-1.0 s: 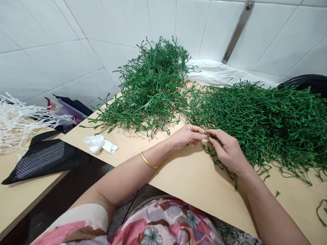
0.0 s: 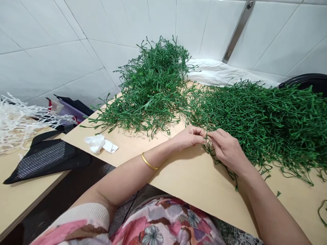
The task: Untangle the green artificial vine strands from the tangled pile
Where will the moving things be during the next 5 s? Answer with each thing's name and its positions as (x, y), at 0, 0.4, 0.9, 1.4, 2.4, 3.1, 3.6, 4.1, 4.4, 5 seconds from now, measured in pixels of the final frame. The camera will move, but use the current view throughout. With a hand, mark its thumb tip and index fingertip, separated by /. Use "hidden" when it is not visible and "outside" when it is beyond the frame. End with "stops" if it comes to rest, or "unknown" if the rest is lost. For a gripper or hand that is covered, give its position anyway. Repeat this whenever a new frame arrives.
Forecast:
small bunch of green vine strands: (207, 142) (208, 142) (209, 143) (209, 141) (202, 140) (200, 140) (205, 139) (199, 137) (203, 138) (199, 137)
left hand: (208, 143)/(203, 142) (213, 142)/(204, 145) (212, 147)/(205, 150) (210, 138)/(209, 139) (202, 126)/(203, 127) (204, 129)/(200, 128) (208, 132)/(204, 133) (200, 125)/(195, 126) (204, 129)/(199, 129) (200, 126)/(194, 128)
right hand: (211, 140)/(206, 139) (210, 139)/(214, 147) (210, 140)/(216, 149) (218, 132)/(216, 138) (203, 142)/(202, 143) (266, 122)/(265, 120) (208, 129)/(207, 132) (206, 136)/(204, 135) (208, 130)/(208, 133) (205, 138)/(200, 133)

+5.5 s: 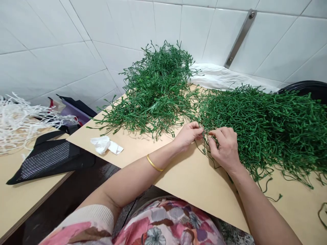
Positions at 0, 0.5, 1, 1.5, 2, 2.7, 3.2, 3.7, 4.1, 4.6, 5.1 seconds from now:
small bunch of green vine strands: (204, 140) (204, 139) (202, 139) (198, 140) (198, 140) (199, 138) (200, 138) (200, 140) stops
left hand: (206, 129)/(200, 131) (205, 131)/(200, 130) (201, 133)/(201, 132) (197, 129)/(195, 128) (196, 125)/(194, 126) (198, 126)/(199, 125) (198, 125)/(198, 123) (200, 129)/(200, 126) (199, 129)/(198, 125) (199, 131)/(198, 126) (199, 128)/(195, 126)
right hand: (210, 137)/(209, 136) (208, 137)/(208, 138) (204, 139)/(205, 144) (199, 138)/(202, 144) (219, 134)/(219, 139) (203, 139)/(203, 133) (204, 138)/(201, 133) (205, 139)/(201, 133) (202, 138)/(201, 137) (202, 138)/(200, 138) (200, 140)/(199, 143)

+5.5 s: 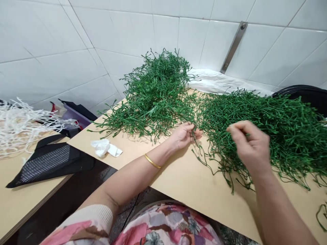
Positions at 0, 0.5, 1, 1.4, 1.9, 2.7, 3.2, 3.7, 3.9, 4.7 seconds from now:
small bunch of green vine strands: (196, 140) (199, 141) (206, 143) (206, 146) (205, 146) (201, 145) (201, 144) (203, 145) (203, 143) (199, 142)
left hand: (195, 125)/(192, 126) (203, 130)/(198, 130) (205, 133)/(204, 135) (207, 140)/(203, 138) (209, 143)/(208, 140) (204, 137)/(202, 139) (206, 141)/(203, 136) (205, 144)/(202, 138) (206, 138)/(202, 134) (200, 130)/(198, 134)
right hand: (228, 131)/(227, 134) (228, 130)/(229, 134) (212, 134)/(209, 138) (211, 136)/(210, 137) (209, 136)/(208, 135) (207, 135)/(208, 136) (204, 138)/(204, 135) (211, 134)/(210, 135) (217, 130)/(211, 133) (211, 136)/(206, 131)

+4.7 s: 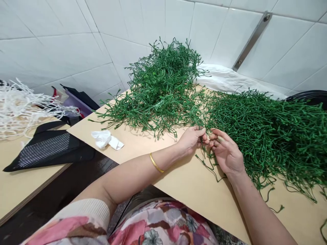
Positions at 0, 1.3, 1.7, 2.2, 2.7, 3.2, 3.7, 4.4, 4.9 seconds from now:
small bunch of green vine strands: (205, 142) (208, 148) (213, 148) (215, 148) (206, 145) (208, 146) (207, 146) (209, 144) (206, 146)
left hand: (207, 130)/(205, 134) (214, 137)/(217, 138) (218, 140)/(218, 145) (219, 138)/(215, 147) (209, 133)/(212, 134) (213, 141)/(210, 141) (212, 136)/(207, 137) (216, 141)/(211, 140) (211, 135)/(208, 135)
right hand: (220, 138)/(214, 131) (219, 134)/(220, 137) (226, 139)/(228, 141) (234, 140)/(233, 145) (242, 132)/(246, 126) (213, 139)/(213, 138) (219, 137)/(218, 137) (216, 137)/(218, 138) (212, 142)/(214, 133)

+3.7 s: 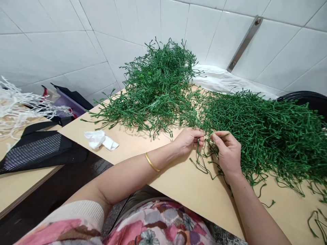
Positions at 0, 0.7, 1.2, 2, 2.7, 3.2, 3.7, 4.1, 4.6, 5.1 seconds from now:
small bunch of green vine strands: (202, 145) (204, 144) (201, 145) (203, 145) (200, 139) (200, 141) (202, 142) (208, 140) stops
left hand: (207, 135)/(202, 136) (211, 140)/(206, 139) (206, 134)/(203, 134) (206, 140)/(207, 137) (208, 134)/(204, 133) (211, 134)/(205, 135) (211, 136)/(205, 135) (210, 138)/(206, 136) stops
right hand: (213, 136)/(213, 136) (211, 136)/(212, 137) (207, 141)/(209, 132) (208, 139)/(203, 138) (243, 129)/(248, 126) (229, 134)/(231, 129) (215, 137)/(214, 134) (216, 135)/(212, 132) (209, 142)/(207, 135) (209, 141)/(206, 134)

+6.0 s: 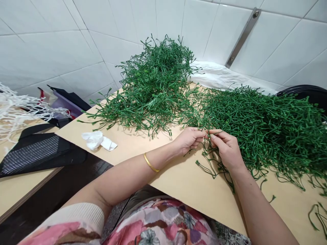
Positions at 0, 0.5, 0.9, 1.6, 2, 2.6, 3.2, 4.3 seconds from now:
small bunch of green vine strands: (207, 139) (206, 138) (211, 134) (211, 135) (212, 137) (212, 136) (209, 132) (209, 136)
left hand: (210, 135)/(205, 138) (212, 141)/(203, 139) (219, 136)/(213, 136) (214, 139)/(211, 137) (215, 136)/(212, 136) (215, 137)/(210, 138) (213, 126)/(207, 126) (215, 129)/(206, 133)
right hand: (211, 136)/(209, 137) (210, 136)/(206, 133) (215, 132)/(213, 130) (214, 131)/(215, 134) (216, 130)/(216, 132) (214, 130)/(215, 134) (243, 124)/(246, 130) (212, 135)/(211, 138)

